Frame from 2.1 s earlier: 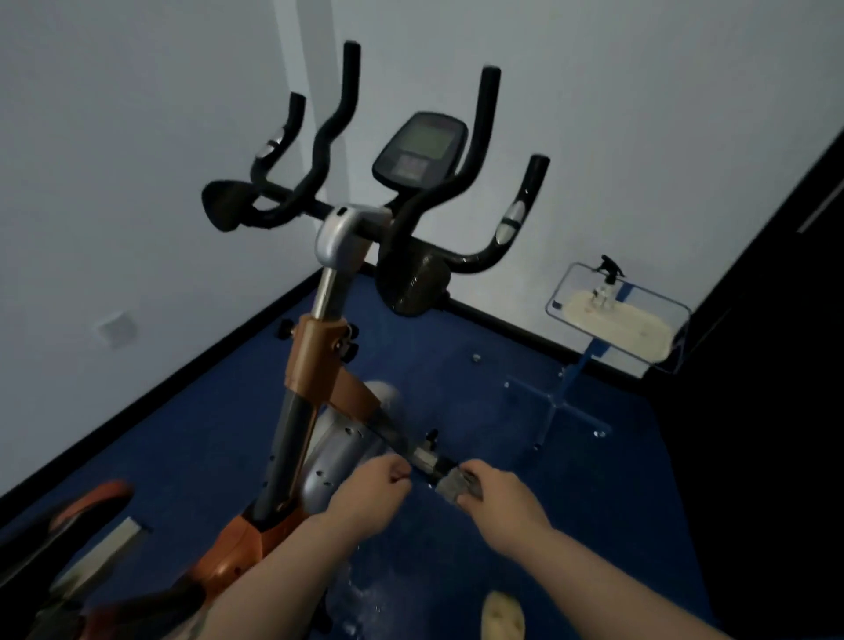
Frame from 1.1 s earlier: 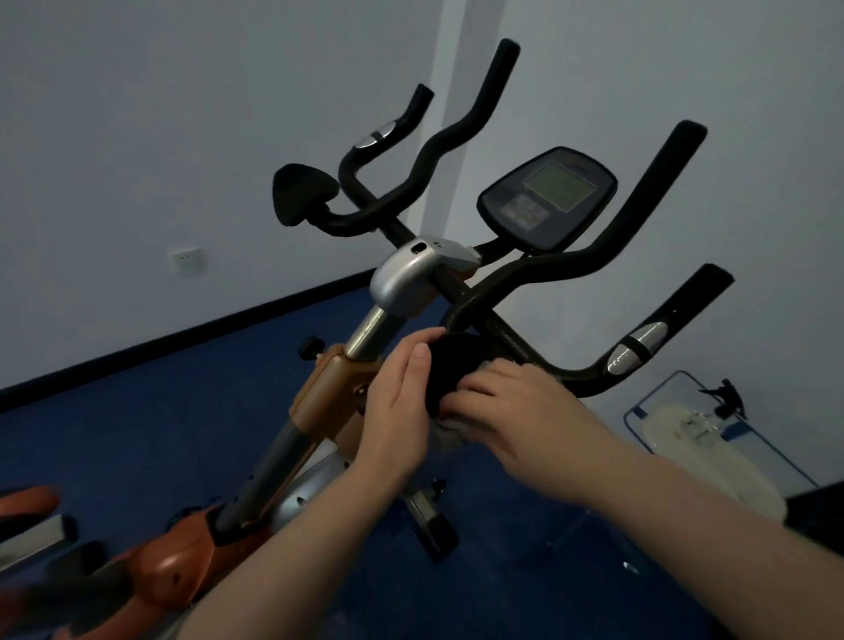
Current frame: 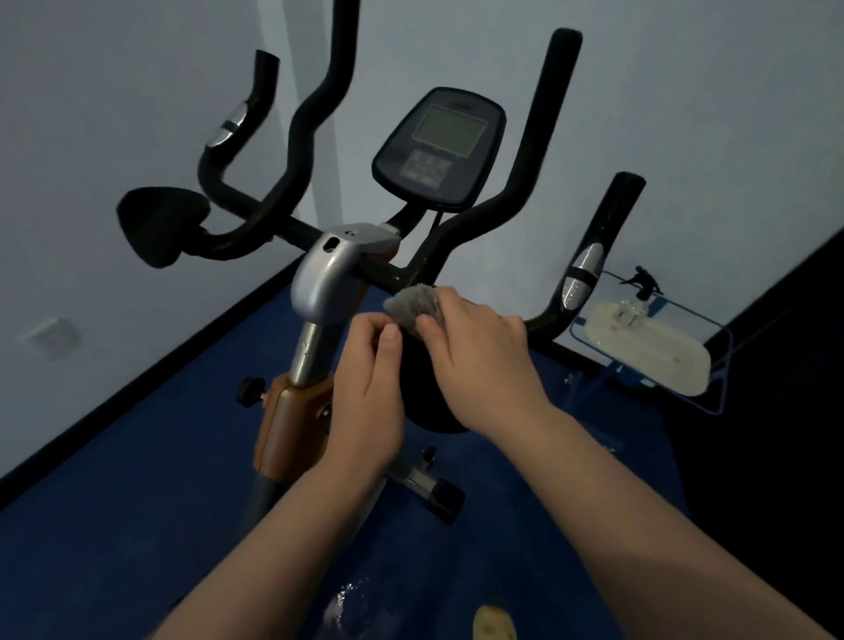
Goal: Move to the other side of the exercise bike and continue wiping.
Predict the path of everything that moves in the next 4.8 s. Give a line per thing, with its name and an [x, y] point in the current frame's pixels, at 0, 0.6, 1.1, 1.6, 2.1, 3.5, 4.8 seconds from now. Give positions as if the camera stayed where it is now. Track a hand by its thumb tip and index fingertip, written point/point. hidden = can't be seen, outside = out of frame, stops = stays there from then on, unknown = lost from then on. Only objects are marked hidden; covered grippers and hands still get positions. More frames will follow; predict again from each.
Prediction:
gray rag: [413, 306] [469, 331] [462, 362] [468, 366] [441, 355] [512, 353] [444, 285]
left hand: [396, 326]/[414, 334] [397, 333]/[419, 328] [396, 339]/[416, 329] [396, 338]/[417, 329] [390, 347]/[403, 328] [419, 303]/[429, 294] [436, 304]/[441, 281]
right hand: [423, 313]/[423, 311] [472, 332]/[463, 313] [456, 369]/[472, 344] [458, 372]/[487, 325] [438, 380]/[437, 344] [499, 336]/[500, 327] [437, 301]/[438, 291]

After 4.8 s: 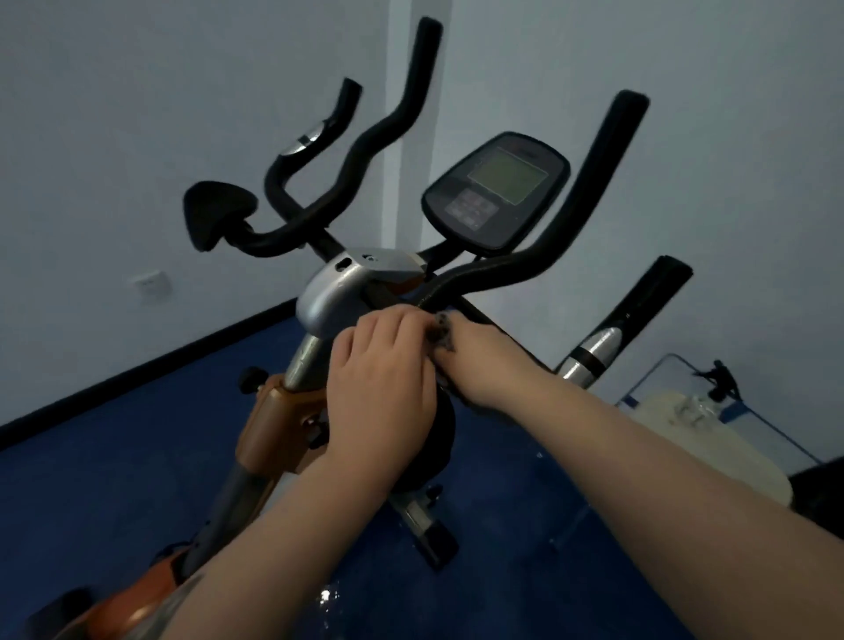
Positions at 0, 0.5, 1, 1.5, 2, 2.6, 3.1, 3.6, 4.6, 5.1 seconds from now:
gray rag: [440, 331] [545, 422] [563, 358] [622, 260] [630, 327] [589, 366] [457, 355] [431, 332] [461, 283] [427, 299]
left hand: [411, 350]/[426, 327] [487, 347]/[515, 337] [543, 356]/[532, 381] [546, 356]/[532, 387] [558, 346]/[552, 363] [384, 328]/[381, 307] [351, 333]/[362, 313] [350, 329]/[359, 312] [377, 336]/[384, 321] [376, 350]/[365, 342]
right hand: [426, 346]/[435, 335] [524, 420]/[522, 379] [578, 340]/[572, 339] [646, 237]/[638, 260] [657, 320]/[607, 313] [603, 361]/[635, 329] [461, 359]/[452, 346] [416, 340]/[436, 347] [477, 269]/[458, 252] [473, 309]/[436, 287]

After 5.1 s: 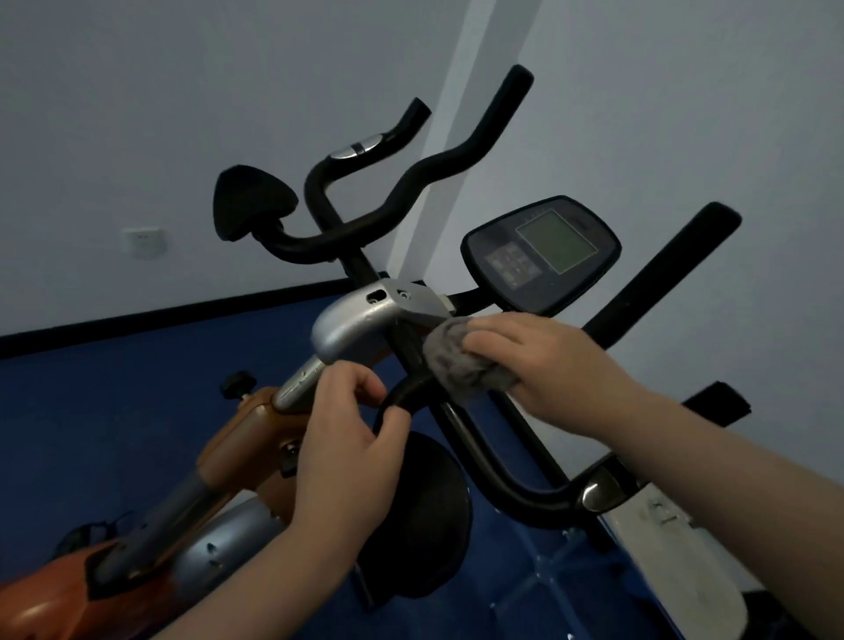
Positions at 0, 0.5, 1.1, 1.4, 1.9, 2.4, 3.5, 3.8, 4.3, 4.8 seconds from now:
gray rag: [458, 358] [489, 346] [616, 279] [588, 299] [703, 265] [628, 326] [557, 340] [468, 338] [463, 355] [621, 388]
left hand: [398, 409]/[390, 400] [431, 403]/[427, 382] [485, 350]/[496, 334] [517, 323]/[523, 314] [524, 325]/[527, 336] [523, 324]/[524, 336] [411, 372]/[441, 351] [398, 374]/[421, 357] [383, 368]/[405, 364] [472, 353]/[488, 349]
right hand: [505, 381]/[472, 348] [492, 351]/[482, 333] [616, 299]/[613, 269] [559, 324]/[549, 300] [682, 259]/[719, 223] [616, 316]/[609, 297] [548, 318]/[543, 304] [452, 339]/[460, 317] [442, 357]/[460, 324] [588, 370]/[594, 353]

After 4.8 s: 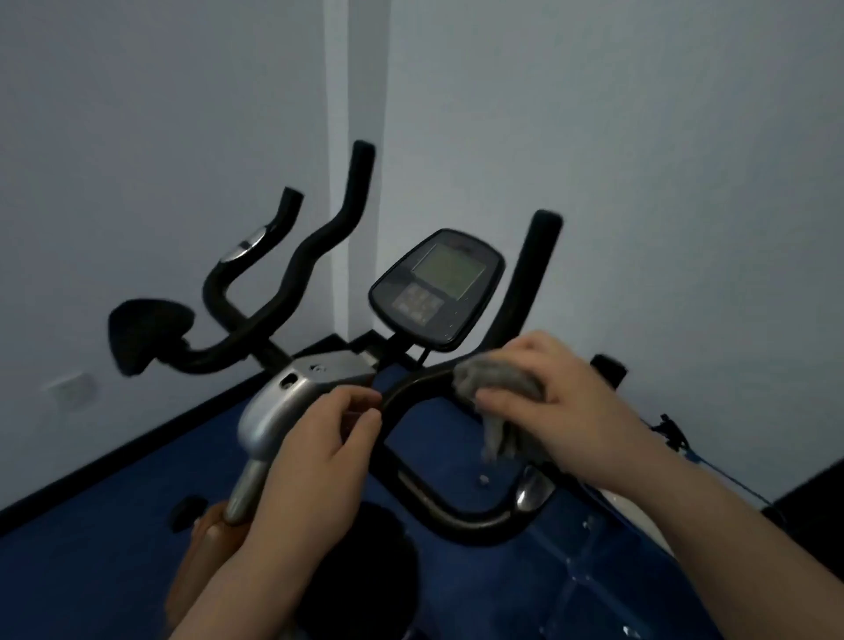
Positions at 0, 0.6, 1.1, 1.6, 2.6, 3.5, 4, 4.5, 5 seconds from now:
gray rag: [497, 399] [555, 331] [560, 254] [542, 307] [437, 360] [331, 429] [282, 375] [248, 408] [326, 352]
left hand: [377, 408]/[390, 400] [496, 264]/[531, 270] [503, 277]/[531, 266] [504, 280]/[525, 272] [352, 450]/[360, 418] [326, 469]/[335, 465] [330, 475]/[331, 459] [333, 477]/[336, 461] [287, 419]/[292, 401]
right hand: [470, 391]/[463, 378] [555, 332]/[536, 320] [557, 250]/[550, 234] [532, 305]/[529, 309] [441, 361]/[439, 340] [345, 426]/[315, 421] [275, 396]/[256, 367] [253, 429]/[219, 415] [329, 375]/[331, 362]

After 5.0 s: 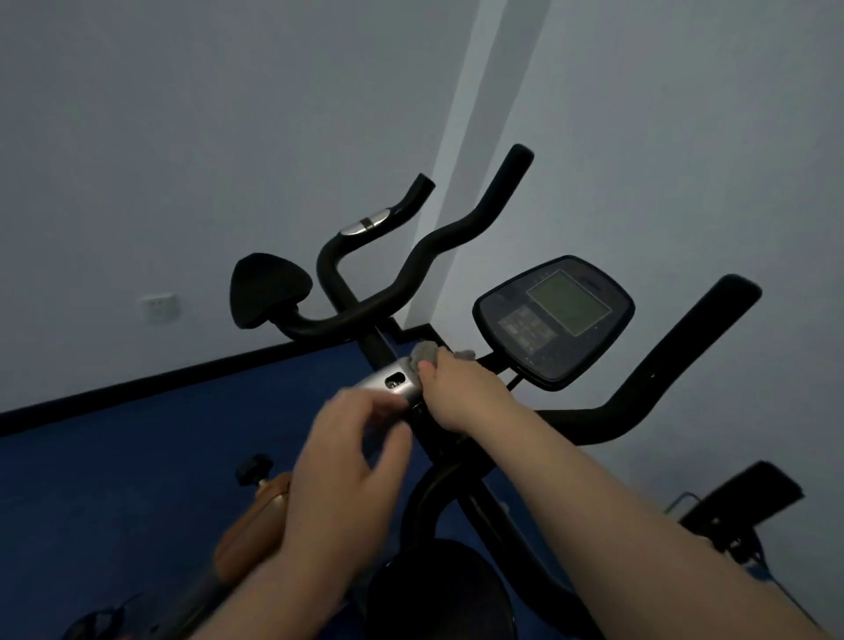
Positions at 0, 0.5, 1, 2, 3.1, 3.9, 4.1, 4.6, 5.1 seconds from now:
gray rag: [430, 356] [515, 377] [516, 325] [584, 330] [522, 337] [525, 539] [609, 569] [704, 513] outside
left hand: [408, 432]/[414, 412] [443, 337]/[441, 350] [440, 338]/[442, 353] [438, 345]/[441, 356] [428, 339]/[437, 347] [471, 515]/[492, 495] [517, 554]/[539, 546] [509, 548]/[533, 554] outside
right hand: [431, 382]/[430, 366] [507, 370]/[514, 387] [502, 357]/[497, 319] [542, 341]/[580, 305] [522, 339]/[502, 330] [538, 587]/[505, 527] [664, 617]/[602, 575] [726, 561]/[683, 520] outside

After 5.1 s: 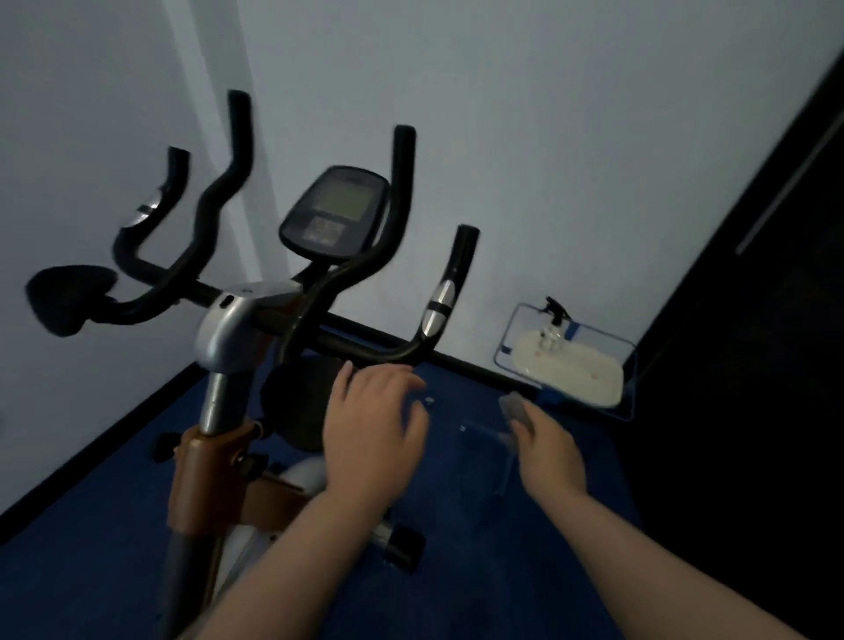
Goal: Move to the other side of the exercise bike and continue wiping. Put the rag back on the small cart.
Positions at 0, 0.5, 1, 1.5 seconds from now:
gray rag: [516, 410] [592, 553] [651, 454] [612, 332]
left hand: [413, 396]/[420, 384] [525, 530]/[526, 524] [593, 442]/[590, 442] [569, 364]/[568, 365]
right hand: [516, 413]/[503, 404] [592, 556]/[590, 564] [655, 457]/[654, 463] [615, 333]/[614, 330]

